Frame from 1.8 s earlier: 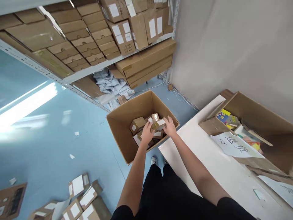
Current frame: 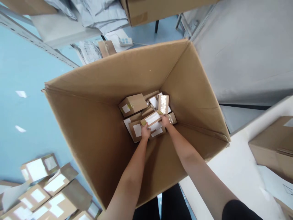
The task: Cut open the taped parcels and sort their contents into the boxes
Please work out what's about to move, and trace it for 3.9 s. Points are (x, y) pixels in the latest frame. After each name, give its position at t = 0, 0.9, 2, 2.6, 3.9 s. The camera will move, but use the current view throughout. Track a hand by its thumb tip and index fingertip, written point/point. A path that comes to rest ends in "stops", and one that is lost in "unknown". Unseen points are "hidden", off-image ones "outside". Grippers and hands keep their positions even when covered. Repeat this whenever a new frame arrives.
small taped cardboard parcel with white label: (152, 120) (263, 141) outside outside outside
left hand: (150, 128)/(147, 123) (219, 157)/(221, 134) outside outside/(268, 211) outside/(261, 206)
right hand: (161, 122)/(159, 115) (275, 165)/outside outside outside outside

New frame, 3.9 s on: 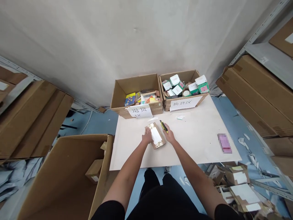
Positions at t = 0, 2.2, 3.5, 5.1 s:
small taped cardboard parcel with white label: (156, 135) (155, 135) (155, 134) (150, 136)
black and yellow utility knife: (164, 126) hidden (173, 145) (165, 138)
left hand: (154, 142)/(151, 129) (156, 141)/(150, 135) (159, 139)/(158, 132) (151, 139)/(153, 131)

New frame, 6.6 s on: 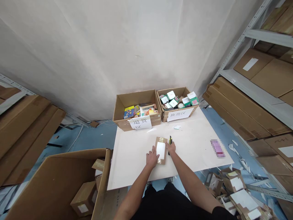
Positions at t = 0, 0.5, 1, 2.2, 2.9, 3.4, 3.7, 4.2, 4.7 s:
small taped cardboard parcel with white label: (161, 150) (149, 151) (146, 147) (147, 146) (149, 144) (147, 141) stops
black and yellow utility knife: (170, 143) (162, 153) (155, 152) (148, 141) (161, 148) (163, 144) (162, 149) (163, 155) (162, 155)
left hand: (158, 154)/(156, 147) (140, 156)/(138, 152) (142, 152)/(139, 146) (147, 154)/(144, 140) (148, 153)/(144, 140) (146, 147)/(145, 139) (147, 147)/(146, 139) (147, 146)/(146, 139) (141, 144)/(140, 139)
right hand: (165, 142)/(168, 143) (162, 145)/(162, 150) (155, 143)/(154, 146) (147, 146)/(147, 140) (156, 150)/(164, 145) (161, 138)/(162, 140) (160, 142)/(161, 146) (159, 149)/(161, 152) unknown

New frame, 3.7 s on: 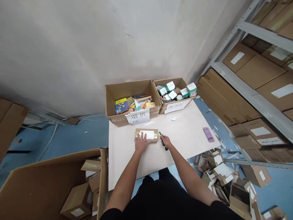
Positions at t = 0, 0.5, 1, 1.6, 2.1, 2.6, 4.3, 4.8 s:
small taped cardboard parcel with white label: (147, 136) (146, 135) (146, 134) (151, 140) (149, 140) (149, 141) (163, 140) (162, 141)
black and yellow utility knife: (163, 141) (165, 147) (164, 147) (163, 148) (167, 144) (167, 151) (183, 133) (183, 133)
left hand: (148, 141)/(146, 134) (148, 140)/(146, 134) (142, 139)/(139, 134) (149, 146)/(154, 136) (153, 147)/(148, 137) (154, 146)/(150, 138) (158, 140)/(159, 146) (156, 142)/(155, 143)
right hand: (160, 135)/(162, 139) (161, 141)/(163, 145) unknown

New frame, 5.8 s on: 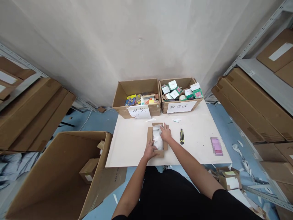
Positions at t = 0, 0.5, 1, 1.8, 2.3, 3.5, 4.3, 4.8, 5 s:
small taped cardboard parcel with white label: (157, 140) (159, 139) (160, 139) (160, 139) (160, 139) (142, 136) (140, 138) stops
green and white product box: hidden hidden hidden (158, 132) (158, 134) (167, 126) (166, 135) stops
white plastic packing wrap: (157, 139) (157, 139) (159, 141) (158, 145) (149, 145) stops
left hand: (158, 155)/(157, 151) (162, 152)/(161, 151) (162, 153)/(161, 151) (162, 152)/(160, 149) (162, 151)/(160, 148) (145, 148)/(144, 144) (163, 139)/(163, 131) (162, 135)/(164, 129) (162, 137)/(162, 129)
right hand: (162, 134)/(160, 126) (163, 138)/(161, 137) (159, 136)/(157, 131) (160, 134)/(158, 132) (156, 132)/(158, 131) (168, 125)/(167, 118) (165, 136)/(168, 129) (169, 134)/(167, 131) (165, 135)/(166, 131)

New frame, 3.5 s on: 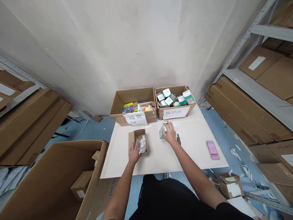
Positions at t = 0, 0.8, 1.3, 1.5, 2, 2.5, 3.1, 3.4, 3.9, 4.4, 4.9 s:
green and white product box: (163, 131) (163, 140) (162, 141) (162, 140) (161, 141) (165, 145) stops
light blue tumbler: hidden hidden (162, 139) (162, 139) (162, 137) (165, 125) (163, 125) (164, 124) (164, 124) (163, 127) (165, 132)
left hand: (142, 155)/(142, 150) (160, 145)/(160, 136) (159, 140)/(161, 135) (159, 143)/(159, 134) (160, 144)/(159, 135) (161, 132)/(153, 120) (167, 122)/(152, 104) (167, 121)/(152, 103) (166, 119)/(155, 105) (167, 121)/(156, 107) (166, 124)/(163, 115)
right hand: (164, 130)/(163, 124) (162, 142)/(165, 134) (166, 139)/(164, 136) (163, 141)/(163, 137) (160, 137)/(162, 132) (163, 118)/(166, 113) (158, 133)/(168, 113) (160, 130)/(171, 111) (162, 130)/(170, 112) (161, 133)/(171, 114) (165, 136)/(168, 121)

